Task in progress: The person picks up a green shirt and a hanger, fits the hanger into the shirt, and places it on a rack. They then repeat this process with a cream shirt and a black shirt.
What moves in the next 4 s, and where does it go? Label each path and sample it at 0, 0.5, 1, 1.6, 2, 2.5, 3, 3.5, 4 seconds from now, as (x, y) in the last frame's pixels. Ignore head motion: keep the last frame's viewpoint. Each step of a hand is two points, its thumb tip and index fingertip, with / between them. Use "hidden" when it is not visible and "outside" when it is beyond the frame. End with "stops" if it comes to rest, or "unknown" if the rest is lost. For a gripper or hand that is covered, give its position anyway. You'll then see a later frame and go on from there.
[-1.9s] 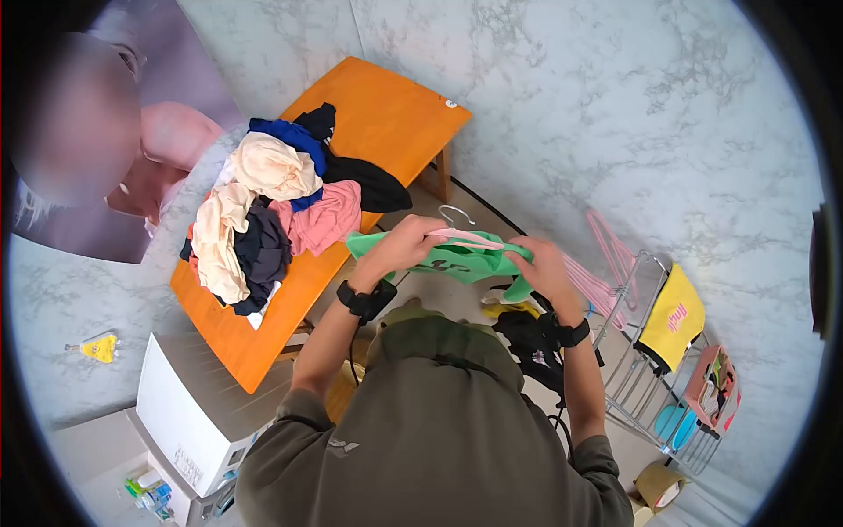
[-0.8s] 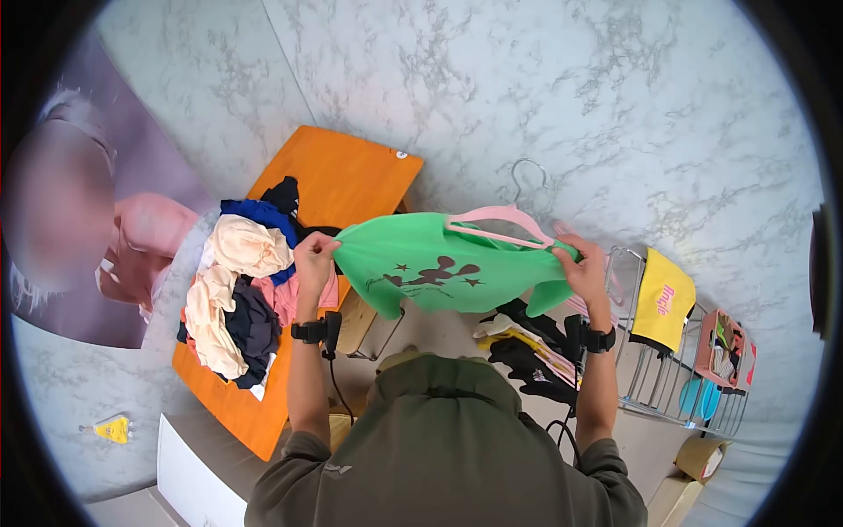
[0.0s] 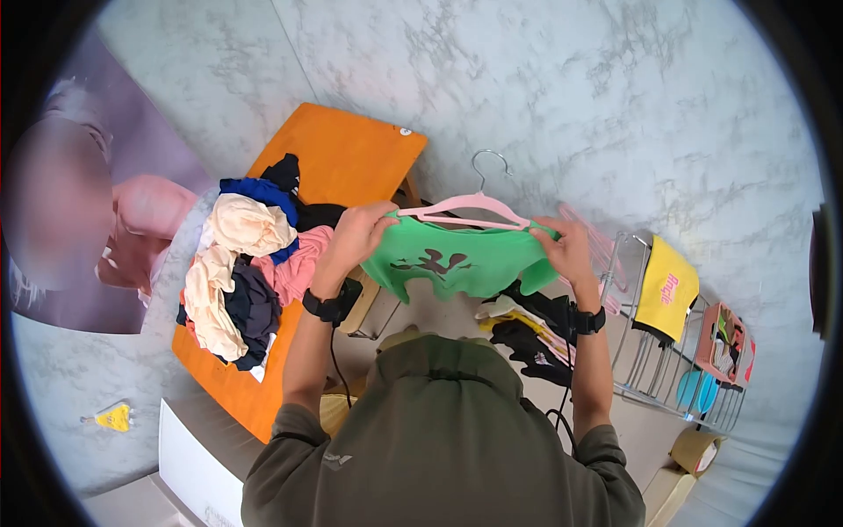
green printed T-shirt: (454, 260) (451, 263) (446, 262) (439, 245) (429, 245) (468, 255) (520, 283) (561, 312) (545, 304)
pink plastic hanger: (472, 207) (466, 203) (442, 217) (413, 200) (428, 202) (503, 231) (550, 272) (581, 311) hidden
left hand: (396, 223)/(397, 213) (394, 211)/(394, 208) (387, 226)/(385, 221) (352, 212)/(345, 210) (373, 210)/(364, 208) (464, 220)/(458, 215) (525, 266)/(522, 259) (554, 308)/(558, 303) (567, 286)/(576, 275)
right hand: (534, 234)/(536, 223) (525, 230)/(526, 219) (510, 235)/(511, 224) (559, 234)/(559, 228) (546, 268)/(559, 255) (549, 322)/(566, 303) (549, 337)/(551, 330) (549, 329)/(556, 322) (545, 331)/(554, 321)

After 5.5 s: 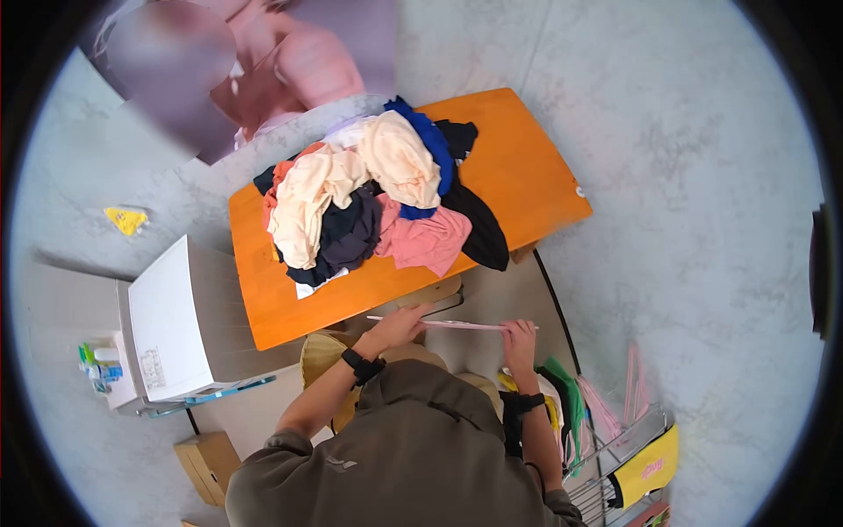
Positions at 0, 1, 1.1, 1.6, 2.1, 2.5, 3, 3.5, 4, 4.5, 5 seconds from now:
pink plastic hanger: (454, 324) (336, 281) (332, 282) (312, 224) (342, 211) (294, 195) (282, 182) (328, 184) (287, 177) (334, 166) (328, 177)
cream shirt with leopard-print motif: (399, 158) (399, 158) (393, 158) (362, 183) (375, 194) (348, 200) (336, 223) (395, 208) (404, 233) (376, 275) (380, 264)
left hand: (426, 323)/(430, 315) (313, 310)/(316, 315) (311, 312)/(314, 315) (313, 257)/(314, 267) (344, 259)/(334, 254) (308, 245)/(294, 248) (300, 240)/(279, 245) (356, 258)/(337, 219) (324, 226)/(311, 215) (349, 227)/(343, 209) (341, 221)/(335, 217)
right hand: (504, 331)/(505, 326) (411, 183)/(409, 174) (401, 179)/(401, 171) (343, 269)/(339, 264) (366, 271)/(363, 263) (340, 226)/(331, 212) (344, 169)/(328, 187) (458, 75)/(415, 87) (494, 130)/(478, 139) (362, 233)/(365, 211) (388, 209)/(388, 208)

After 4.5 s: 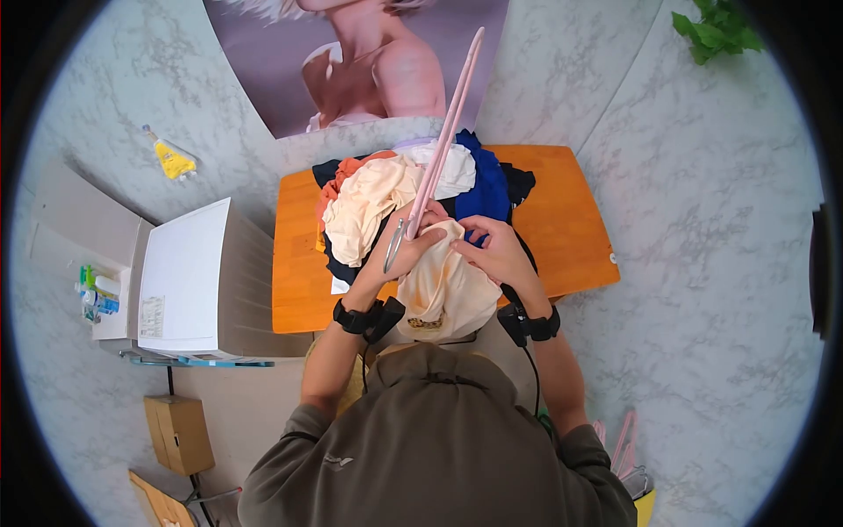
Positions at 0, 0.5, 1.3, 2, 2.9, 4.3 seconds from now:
pink plastic hanger: (429, 178) (414, 186) (400, 194) (471, 229) (474, 224) (481, 221)
cream shirt with leopard-print motif: (445, 287) (447, 278) (463, 274) (481, 274) (464, 283) (478, 274)
left hand: (445, 236)/(444, 218) (429, 229)/(424, 223) (407, 212)/(425, 230) (460, 256)/(454, 270) (461, 260)/(455, 271) (428, 257)/(425, 250)
right hand: (454, 245)/(456, 227) (477, 230)/(476, 229) (478, 217)/(467, 218) (534, 194)/(523, 195) (533, 193)/(507, 181) (571, 200)/(551, 218)

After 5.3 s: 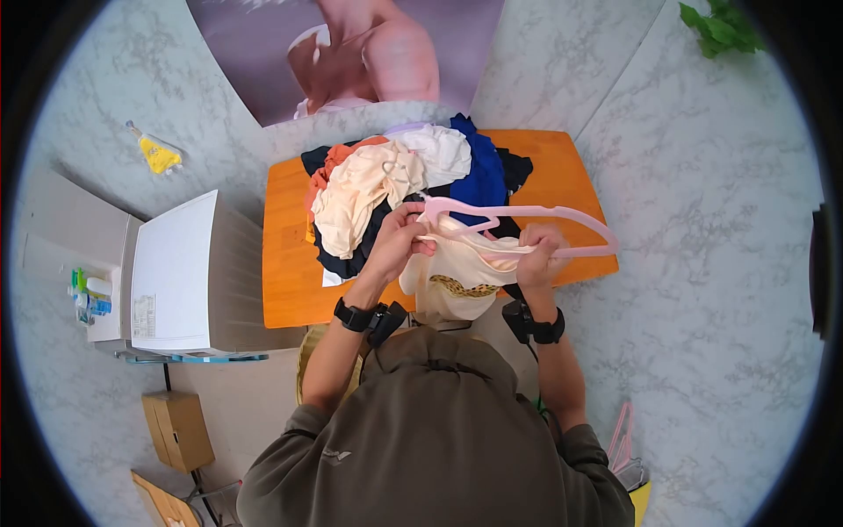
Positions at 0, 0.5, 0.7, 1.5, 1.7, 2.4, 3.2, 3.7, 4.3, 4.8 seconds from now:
pink plastic hanger: (474, 224) (487, 217) (479, 210) (447, 218) (440, 226) (465, 234) (513, 270) (553, 306) (583, 334) (577, 310)
cream shirt with leopard-print motif: (461, 274) (470, 275) (467, 275) (467, 267) (465, 268) (456, 280) (512, 300) (539, 328) (565, 354) (556, 335)
left hand: (426, 229)/(431, 213) (432, 232)/(437, 220) (437, 232)/(440, 222) (394, 237)/(393, 226) (400, 247)/(402, 234) (422, 247)/(425, 234) (468, 272)/(480, 262) (499, 301)/(512, 290) (546, 328)/(555, 317) (535, 301)/(542, 288)
right hand: (549, 240)/(531, 243) (591, 231)/(562, 240) (570, 211)/(556, 229) (554, 228)/(552, 218) (551, 224)/(548, 218) (543, 238)/(538, 229) (580, 323)/(583, 307) (617, 339)/(621, 327) (603, 358)/(608, 340) (605, 361)/(615, 345)

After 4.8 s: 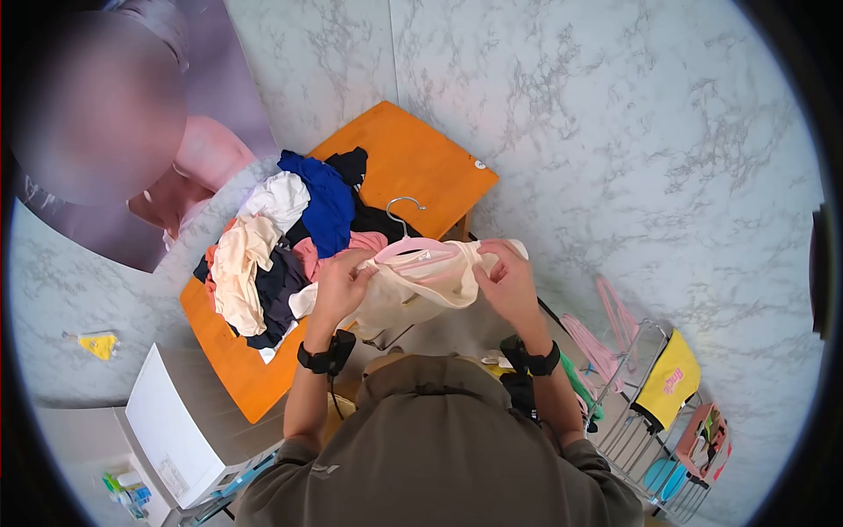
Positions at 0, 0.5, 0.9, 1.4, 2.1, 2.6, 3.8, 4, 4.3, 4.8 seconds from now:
pink plastic hanger: (415, 252) (404, 250) (426, 262) (412, 266) (395, 271) (391, 276) (416, 270) (417, 273) (421, 275) (483, 241)
cream shirt with leopard-print motif: (411, 286) (401, 283) (410, 286) (423, 289) (440, 289) (433, 301) (411, 299) (407, 303) (408, 308) (430, 285)
left hand: (374, 271)/(373, 256) (368, 270)/(366, 256) (385, 278)/(391, 265) (376, 283)/(378, 268) (355, 287)/(357, 273) (352, 293)/(354, 278) (377, 287)/(378, 277) (378, 288)/(382, 279) (379, 291)/(374, 268) (341, 277)/(331, 270)
right hand: (480, 275)/(480, 254) (458, 265)/(463, 251) (471, 247)/(476, 251) (508, 254)/(509, 240) (535, 255)/(532, 260) (541, 252)/(535, 265) (485, 256)/(486, 251) (481, 261)/(481, 255) (471, 280)/(475, 275) (524, 260)/(522, 260)

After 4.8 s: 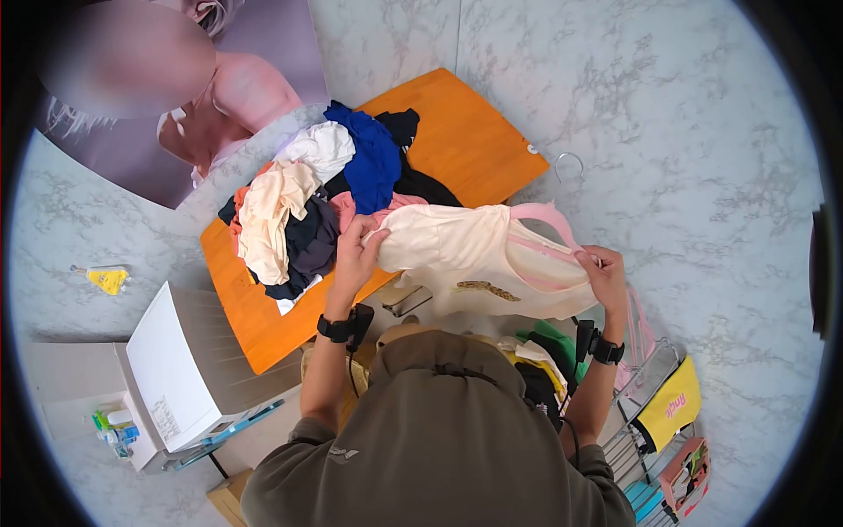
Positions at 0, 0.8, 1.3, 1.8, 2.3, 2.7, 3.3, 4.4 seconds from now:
pink plastic hanger: (540, 227) (515, 239) (509, 229) (510, 229) (505, 223) (513, 233) (485, 252) (593, 293)
cream shirt with leopard-print motif: (481, 261) (473, 263) (476, 267) (465, 258) (468, 257) (480, 268) (487, 278) (600, 338)
left hand: (388, 237)/(378, 229) (357, 225)/(357, 226) (374, 222)/(376, 235) (386, 227)/(387, 239) (364, 218)/(369, 231) (374, 218)/(373, 220) (427, 238)/(431, 233) (575, 273)/(564, 267)
right hand: (577, 254)/(574, 253) (567, 258)/(571, 257) (569, 257)/(568, 249) (554, 244)/(556, 240) (548, 249)/(557, 250) (563, 253)/(570, 256) (572, 302)/(573, 296) (631, 366)/(631, 363)

